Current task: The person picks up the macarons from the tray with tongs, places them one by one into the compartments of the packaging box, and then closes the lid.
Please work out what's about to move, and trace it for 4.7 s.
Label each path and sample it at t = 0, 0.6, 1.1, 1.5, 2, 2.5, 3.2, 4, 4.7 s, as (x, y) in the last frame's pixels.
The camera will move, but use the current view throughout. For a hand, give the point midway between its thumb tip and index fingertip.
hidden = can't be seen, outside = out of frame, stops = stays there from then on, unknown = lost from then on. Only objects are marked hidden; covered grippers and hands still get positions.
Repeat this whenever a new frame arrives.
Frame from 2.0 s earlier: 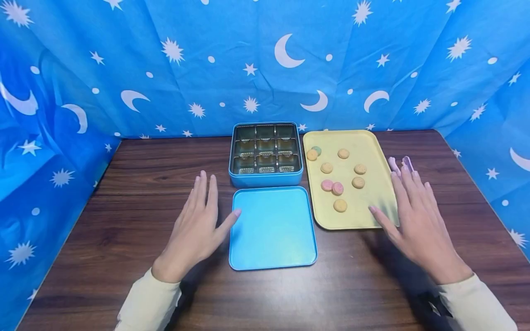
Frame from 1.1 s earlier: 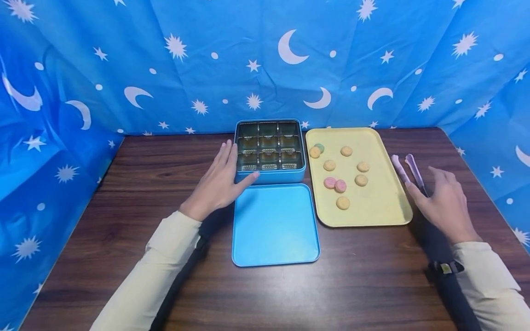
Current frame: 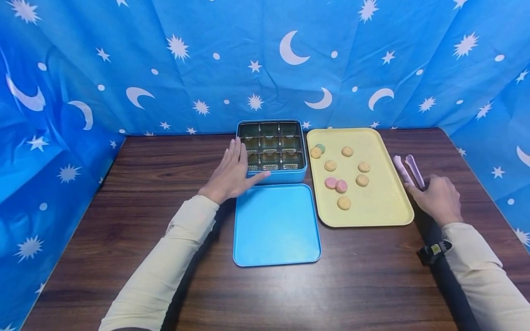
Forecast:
pink tongs: (412, 175) (415, 173) (403, 179) (388, 184) (380, 188) (377, 190) (376, 183) (339, 167) (311, 163)
yellow macaron: (362, 180) (362, 180) (362, 180) (362, 180) (362, 180) (363, 180) (364, 173) (326, 158) (297, 155)
right hand: (400, 187) (405, 182) (396, 186) (383, 190) (375, 194) (372, 196) (373, 190) (338, 174) (310, 170)

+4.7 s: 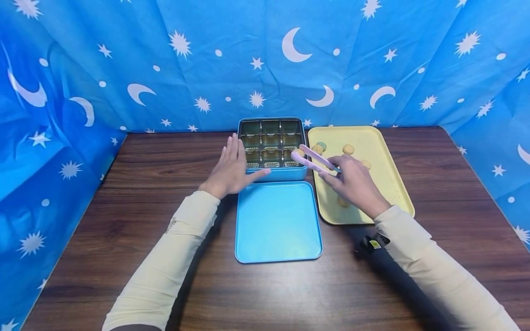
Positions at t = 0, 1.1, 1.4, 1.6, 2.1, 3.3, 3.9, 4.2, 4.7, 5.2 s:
pink tongs: (314, 160) (324, 154) (333, 153) (335, 154) (333, 157) (332, 159) (336, 154) (332, 151) (313, 153) (296, 159)
yellow macaron: (299, 153) (292, 165) stops
yellow macaron: (316, 149) (316, 149) (316, 149) (316, 149) (316, 149) (318, 150) (323, 145) (319, 142) (298, 144) (278, 151)
right hand: (311, 168) (321, 163) (329, 162) (331, 165) (328, 164) (326, 166) (331, 161) (328, 160) (311, 161) (293, 167)

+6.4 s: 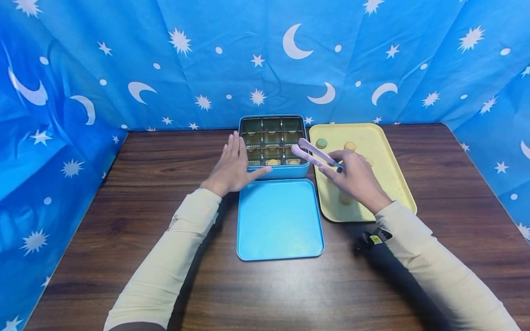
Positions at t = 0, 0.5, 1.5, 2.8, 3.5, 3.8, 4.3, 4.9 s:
pink tongs: (315, 155) (334, 157) (347, 164) (346, 163) (342, 155) (332, 151) (314, 148) (287, 151)
yellow macaron: (332, 162) (332, 162) (332, 162) (334, 158) (329, 146) (320, 142) (301, 139) (274, 144)
right hand: (311, 163) (332, 166) (343, 176) (343, 176) (336, 163) (328, 160) (311, 156) (285, 159)

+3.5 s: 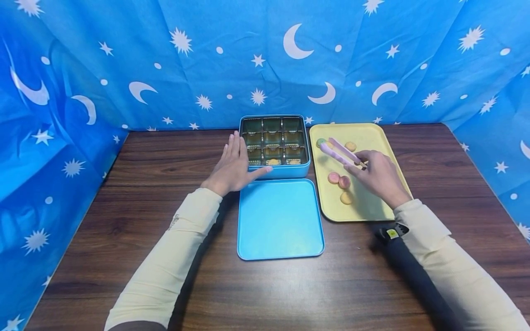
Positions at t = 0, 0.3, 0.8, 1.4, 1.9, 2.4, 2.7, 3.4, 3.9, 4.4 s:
pink tongs: (342, 154) (332, 151) (314, 148) (287, 151) (275, 155) (271, 157) (272, 156) (286, 149) (324, 142) (335, 145)
yellow macaron: (329, 145) (320, 141) (301, 139) (275, 143) (261, 148) (258, 151) (259, 150) (255, 163) stops
right hand: (337, 162) (329, 160) (311, 156) (285, 159) (272, 163) (269, 164) (270, 164) (284, 158) (319, 151) (329, 154)

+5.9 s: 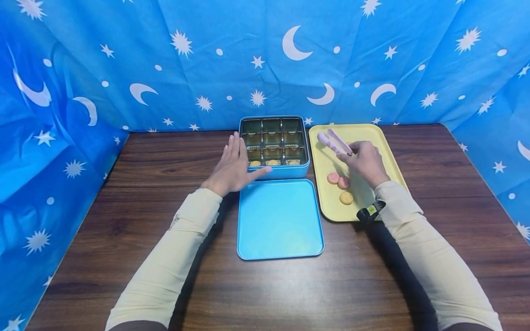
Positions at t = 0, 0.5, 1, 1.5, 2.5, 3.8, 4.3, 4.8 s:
pink tongs: (335, 143) (329, 139) (317, 139) (310, 140) (344, 143) (360, 152) (358, 148) (340, 141)
green macaron: (323, 140) (317, 134) (305, 136) (295, 141) (293, 145) stops
yellow macaron: hidden hidden hidden hidden hidden (350, 146) (349, 141) (329, 133)
right hand: (329, 153) (325, 148) (313, 149) (306, 151) (337, 152) (353, 161) (351, 158) (335, 153)

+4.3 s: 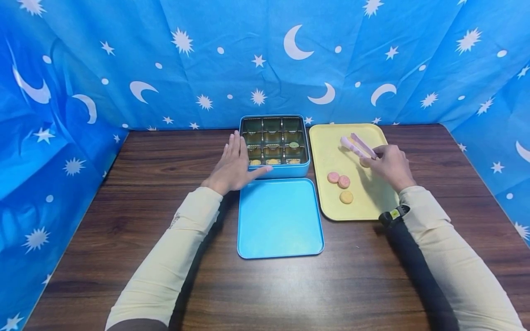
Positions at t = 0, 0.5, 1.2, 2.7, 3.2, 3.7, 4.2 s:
pink tongs: (359, 148) (340, 140) (307, 138) (310, 139) (349, 147) (375, 162) (382, 167)
yellow macaron: (349, 141) (330, 133) (295, 131) (271, 146) stops
right hand: (351, 158) (336, 152) (304, 147) (306, 149) (344, 157) (369, 170) (377, 174)

